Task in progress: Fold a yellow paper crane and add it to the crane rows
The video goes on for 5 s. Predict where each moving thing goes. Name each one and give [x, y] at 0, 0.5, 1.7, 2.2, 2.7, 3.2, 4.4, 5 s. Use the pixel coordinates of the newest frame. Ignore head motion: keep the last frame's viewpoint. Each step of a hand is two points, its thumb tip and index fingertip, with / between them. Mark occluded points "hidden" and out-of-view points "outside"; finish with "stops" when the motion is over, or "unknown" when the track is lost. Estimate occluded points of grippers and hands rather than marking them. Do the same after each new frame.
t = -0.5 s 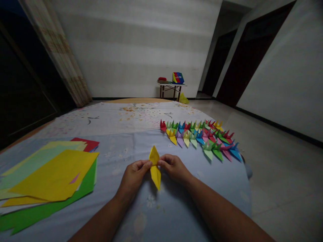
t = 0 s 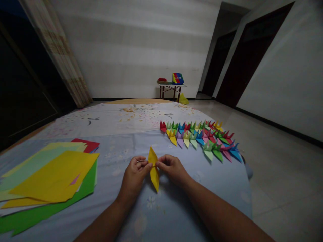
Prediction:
yellow paper crane: [154, 167] [154, 166] [153, 169] [152, 169] [153, 169] [155, 169] [153, 172] [157, 174]
left hand: [153, 163]/[147, 159] [154, 164]/[154, 159] [154, 166]/[152, 164] [153, 165]/[151, 164] [154, 165]/[152, 163] [157, 168]/[154, 162] [151, 162]/[153, 166] [157, 168]/[156, 169]

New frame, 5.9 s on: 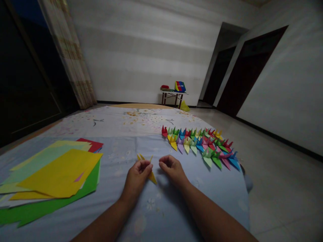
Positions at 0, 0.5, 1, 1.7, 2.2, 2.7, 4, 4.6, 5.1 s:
yellow paper crane: [149, 171] [145, 168] [150, 169] [153, 169] [152, 165] [152, 170] [156, 161] [154, 159] [153, 159]
left hand: [153, 165]/[149, 163] [144, 160]/[140, 158] [149, 164]/[142, 157] [151, 163]/[144, 157] [155, 164]/[156, 162] [152, 164]/[154, 165] [158, 169]/[160, 166] [156, 166]/[157, 163] [155, 166]/[156, 163]
right hand: [160, 164]/[160, 162] [151, 179]/[147, 163] [154, 165]/[158, 157] [157, 165]/[160, 158] [156, 172]/[152, 164] [157, 174]/[152, 168] [159, 166]/[162, 169] [158, 166]/[159, 166] [159, 163]/[159, 167]

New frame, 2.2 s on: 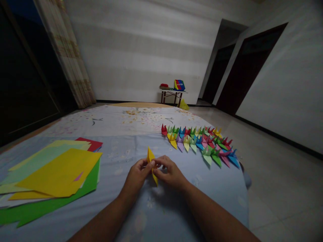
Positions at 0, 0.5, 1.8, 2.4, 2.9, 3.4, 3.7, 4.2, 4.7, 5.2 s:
yellow paper crane: [152, 163] [152, 168] [156, 159] [154, 158] [153, 157] [153, 158] [153, 158] [158, 166] stops
left hand: [155, 163]/[156, 161] [152, 162]/[154, 163] [158, 167]/[160, 164] [156, 165]/[157, 161] [155, 164]/[156, 161] [155, 163]/[156, 161] [155, 163]/[156, 162] [158, 172]/[157, 163] [168, 193]/[165, 174] [168, 189]/[165, 174]
right hand: [156, 170]/[152, 163] [158, 172]/[152, 166] [159, 164]/[162, 167] [158, 164]/[159, 164] [159, 161]/[159, 165] [158, 161]/[160, 156] [158, 161]/[159, 157] [160, 166]/[160, 160] [161, 166]/[163, 160] [158, 156]/[162, 152]

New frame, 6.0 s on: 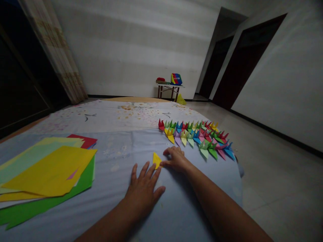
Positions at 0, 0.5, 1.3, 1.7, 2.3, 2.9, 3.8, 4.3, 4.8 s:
yellow paper crane: [157, 161] [157, 161] [157, 161] [156, 161] [155, 160] [154, 154] [153, 156] stops
left hand: [163, 188]/[161, 170] [163, 190]/[160, 170] [156, 175]/[159, 167] [151, 170]/[152, 164] [151, 166]/[151, 163] [147, 156]/[138, 152] [154, 162]/[155, 153] [155, 163]/[154, 153] [155, 164]/[152, 151]
right hand: [160, 164]/[164, 155] [162, 165]/[164, 156] [162, 158]/[164, 159] [158, 162]/[159, 162] [159, 162]/[161, 161] [164, 154]/[164, 153] [158, 156]/[156, 154] [157, 157]/[156, 156] [157, 158]/[157, 156]

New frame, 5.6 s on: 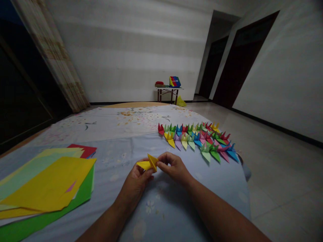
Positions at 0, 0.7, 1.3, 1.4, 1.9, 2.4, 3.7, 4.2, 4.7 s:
yellow paper crane: [150, 164] [150, 162] [152, 161] [153, 160] [153, 162] [152, 163] [152, 165] [155, 172] [155, 170]
left hand: [154, 169]/[149, 160] [153, 166]/[149, 159] [153, 168]/[151, 161] [151, 166]/[152, 162] [151, 166]/[148, 162] [150, 167]/[146, 166] [150, 167]/[144, 159] [153, 177]/[155, 179] [156, 187]/[159, 177]
right hand: [157, 164]/[158, 163] [155, 169]/[156, 164] [157, 162]/[159, 163] [157, 162]/[159, 163] [156, 166]/[157, 166] [154, 167]/[157, 167] [154, 165]/[157, 167] [157, 171]/[158, 173] [157, 172]/[160, 167]

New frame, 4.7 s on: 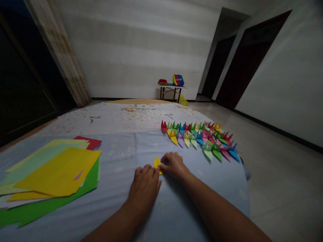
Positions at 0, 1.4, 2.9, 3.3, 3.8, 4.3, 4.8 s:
left hand: [159, 180]/[162, 172] [160, 181]/[161, 172] [163, 191]/[161, 176] [164, 187]/[163, 174] [153, 169]/[152, 168] [153, 168]/[153, 163] [154, 170]/[157, 168]
right hand: [160, 167]/[162, 162] [154, 154]/[161, 155] [158, 166]/[160, 164] [158, 167]/[160, 165] [158, 161]/[158, 160] [162, 166]/[160, 165] [163, 168]/[160, 167]

